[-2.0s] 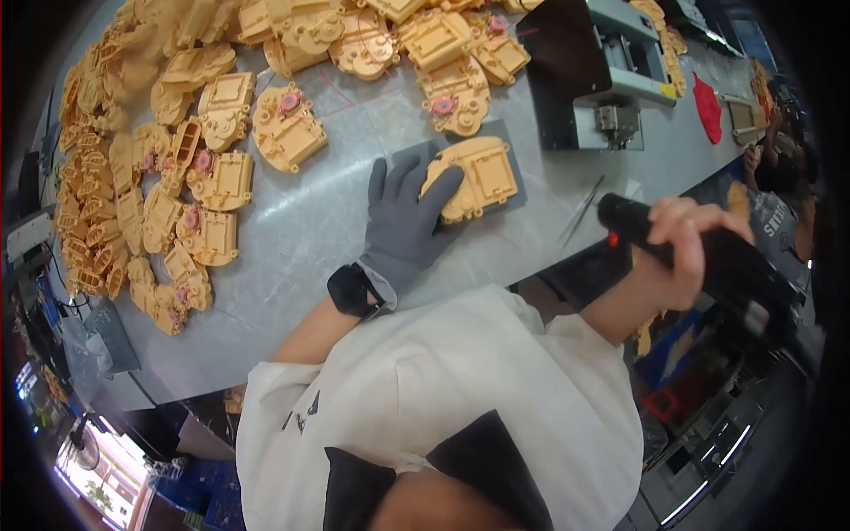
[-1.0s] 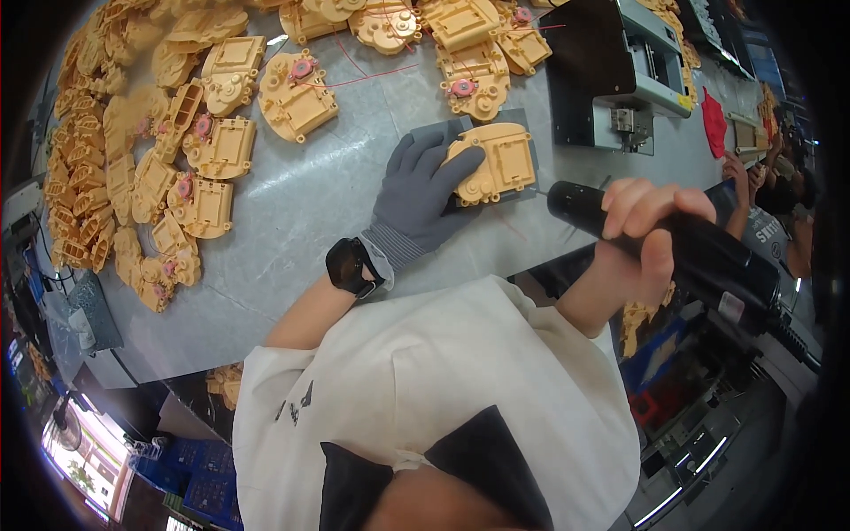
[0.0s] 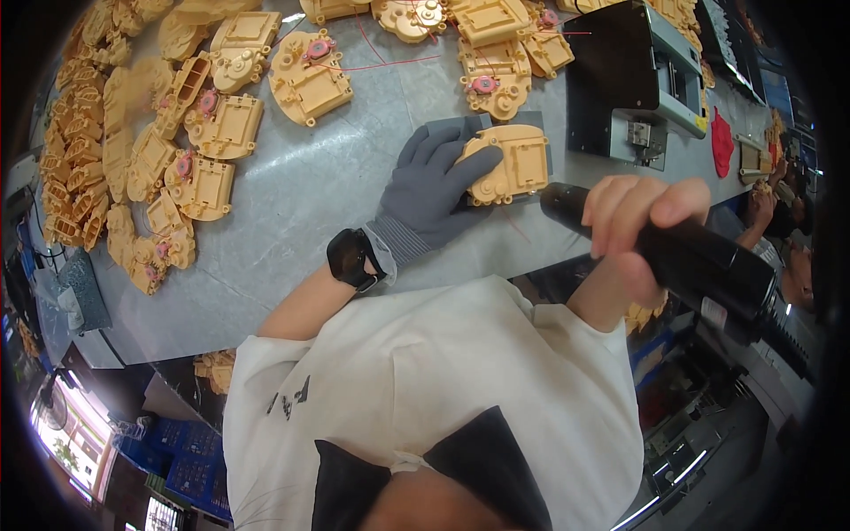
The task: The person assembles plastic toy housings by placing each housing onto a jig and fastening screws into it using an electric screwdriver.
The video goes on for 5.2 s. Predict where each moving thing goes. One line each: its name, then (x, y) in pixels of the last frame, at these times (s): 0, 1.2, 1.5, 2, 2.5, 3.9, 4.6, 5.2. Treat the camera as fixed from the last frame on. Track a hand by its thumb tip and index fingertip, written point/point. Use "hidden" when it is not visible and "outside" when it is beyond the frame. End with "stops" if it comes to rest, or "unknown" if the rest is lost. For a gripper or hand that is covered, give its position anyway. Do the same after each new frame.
black electric screwdriver: (667, 250) (721, 229) (638, 288) (606, 273) (597, 253) (675, 261) (663, 257) (613, 201)
yellow plastic toy housing: (506, 163) (500, 161) (503, 158) (511, 160) (509, 158) (276, 282) hidden hidden
yellow plastic toy housing: (309, 77) (309, 77) (309, 77) (309, 77) (309, 77) (309, 77) (311, 67) (481, 161)
left hand: (480, 208)/(492, 150) (478, 201)/(486, 141) (477, 203)/(483, 137) (480, 208)/(493, 141) (482, 206)/(494, 138) (231, 383)/(210, 338) (311, 106)/(334, 46) (492, 188)/(492, 140)
right hand: (625, 278)/(665, 215) (719, 216)/(743, 196) (610, 304)/(675, 271) (560, 260)/(616, 235) (565, 249)/(625, 209) (703, 264)/(716, 242) (674, 248)/(688, 223) (618, 183)/(630, 149)

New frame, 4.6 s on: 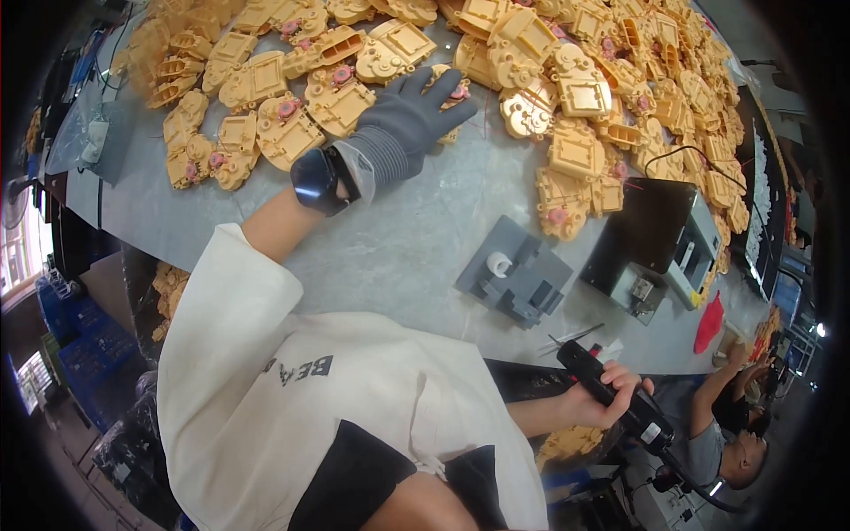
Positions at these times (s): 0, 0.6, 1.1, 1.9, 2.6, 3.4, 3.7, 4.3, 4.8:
black electric screwdriver: (618, 394) (600, 333) (600, 339) (595, 355) (686, 400) (618, 383) (618, 373) (616, 358) (703, 389)
yellow plastic toy housing: (441, 104) (525, 255) (523, 268) (504, 256) (510, 255) (535, 271) (535, 272) (537, 275) (529, 270)
gray assembly jig: (515, 272) hidden hidden (500, 253) (509, 253) (526, 257) stops
left hand: (420, 133)/(469, 101) (525, 279)/(543, 245) (541, 251)/(548, 234) (481, 285)/(542, 252) (479, 288)/(533, 239) (491, 289)/(532, 248) (488, 291)/(530, 248) (497, 296)/(535, 252) (494, 293)/(526, 242)
right hand: (630, 390)/(650, 376) (611, 321)/(632, 301) (603, 325)/(625, 309) (603, 342)/(626, 327) (704, 385)/(721, 384) (615, 379)/(657, 368) (612, 367)/(654, 360) (604, 358)/(641, 342) (717, 373)/(738, 370)

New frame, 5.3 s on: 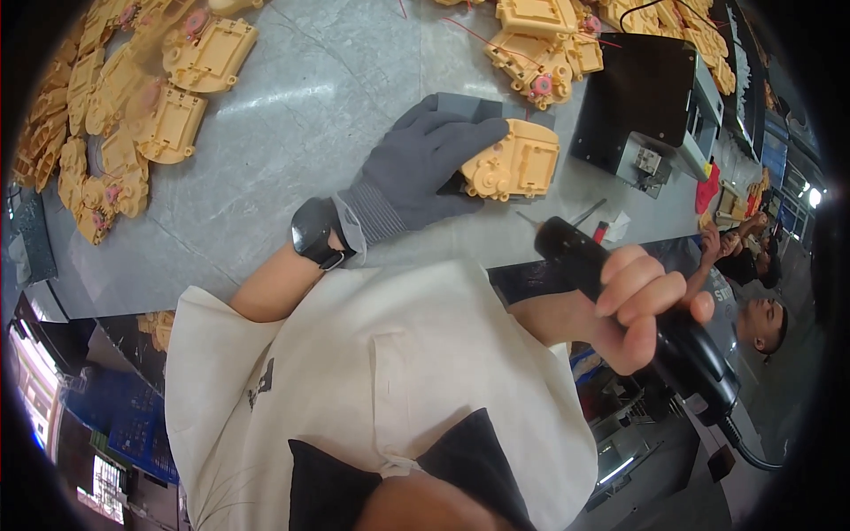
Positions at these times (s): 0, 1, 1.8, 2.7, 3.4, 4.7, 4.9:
black electric screwdriver: (643, 312) (585, 312) (727, 313) (720, 264) (689, 288) (667, 183) (660, 183)
right hand: (652, 322)/(714, 295) (551, 286)/(611, 279) (735, 295)/(763, 299) (727, 236)/(743, 240) (682, 281)/(747, 264) (641, 150)/(695, 117) (622, 141)/(681, 109)

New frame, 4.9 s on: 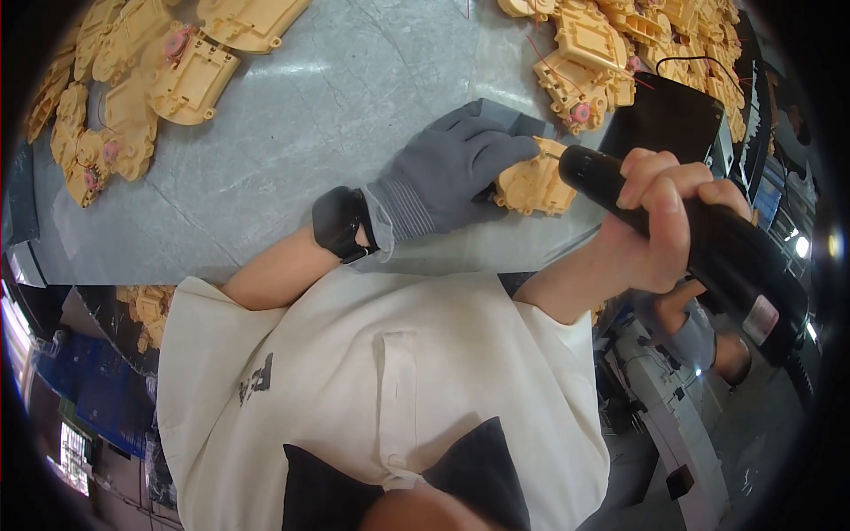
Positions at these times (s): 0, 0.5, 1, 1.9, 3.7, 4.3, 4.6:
black electric screwdriver: (688, 236) (629, 415) (634, 462) (645, 290) (664, 287) (643, 302) (655, 310)
yellow plastic toy housing: (537, 178) (525, 170) (535, 178) (521, 170) stops
metal tweezers: (573, 240) (573, 240) (573, 240) (573, 240) (573, 240) (579, 256) (591, 262)
left hand: (499, 206)/(533, 147) (486, 202)/(515, 137) (493, 211)/(527, 149) (479, 197)/(513, 137) stops
right hand: (665, 196)/(717, 180) (609, 483)/(656, 479) (637, 528)/(651, 523) (652, 268)/(666, 276) (676, 268)/(680, 277) (652, 281)/(662, 287) (667, 289)/(672, 301)

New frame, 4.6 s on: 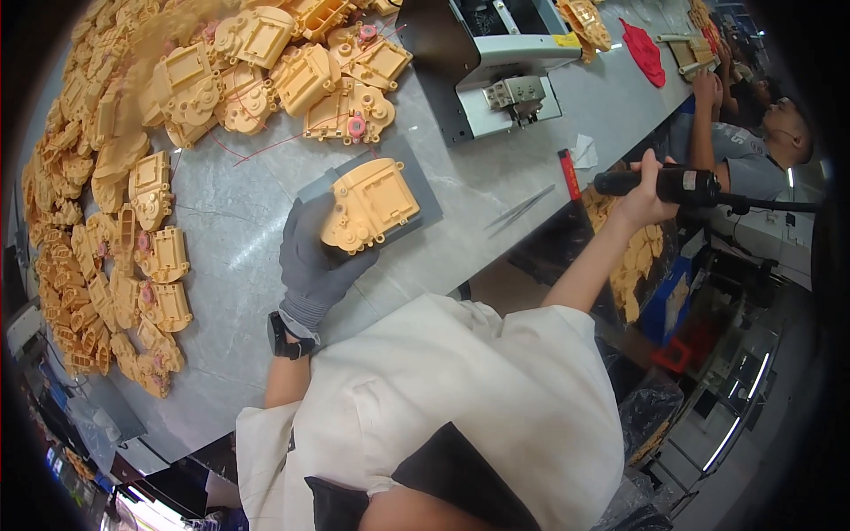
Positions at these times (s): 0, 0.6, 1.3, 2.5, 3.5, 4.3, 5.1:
black electric screwdriver: (659, 185) (644, 177) (627, 170) (626, 198) (644, 187) (650, 126) (642, 111)
right hand: (650, 152)/(669, 157) (634, 147)/(653, 149) (609, 146)/(626, 140) (608, 172)/(628, 167) (635, 156)/(651, 159) (639, 98)/(655, 104) (630, 83)/(649, 90)

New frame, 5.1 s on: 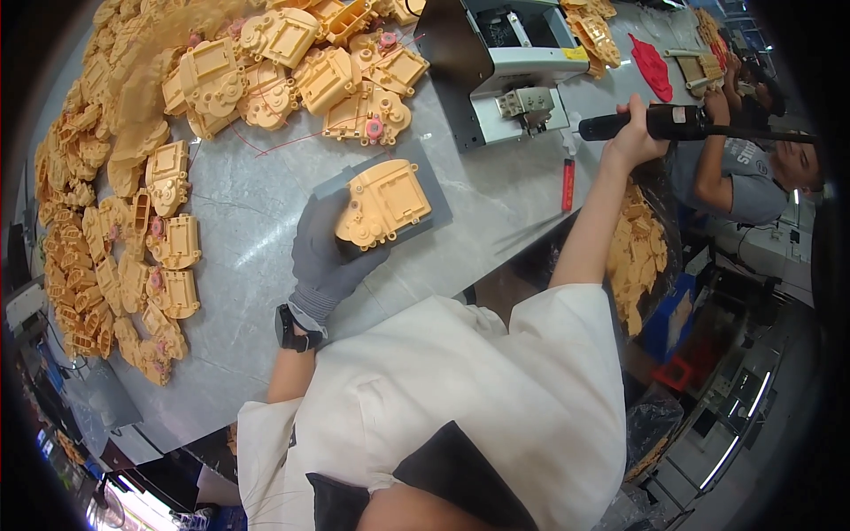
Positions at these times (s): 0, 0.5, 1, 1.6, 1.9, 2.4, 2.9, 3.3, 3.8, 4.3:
black electric screwdriver: (645, 125) (616, 346) (531, 463) (474, 433) (418, 460) hidden hidden hidden (545, 253) (502, 238)
yellow plastic toy housing: (382, 204) (379, 207) (392, 203) (306, 265) (266, 463) hidden hidden hidden hidden hidden
yellow plastic toy housing: (153, 361) (153, 361) (153, 361) (153, 361) (153, 361) (157, 354) (173, 363) (185, 384) (299, 260) (328, 247)
gray assembly jig: (382, 199) (382, 199) (395, 201) (404, 240) (389, 229) stops
left hand: (381, 245)/(348, 192) (382, 251)/(347, 196) (381, 199)/(350, 163) (270, 288)/(264, 246) (272, 465)/(273, 470) (170, 347)/(143, 354) (188, 356)/(157, 366) (197, 385)/(175, 392) (280, 284)/(292, 215) (336, 279)/(291, 237)
right hand: (633, 98)/(652, 104) (660, 362)/(692, 353) outside (579, 515)/(603, 512) outside (703, 490)/(691, 478) (750, 362)/(727, 350) (729, 473)/(722, 454) (526, 256)/(551, 213) (470, 233)/(500, 183)

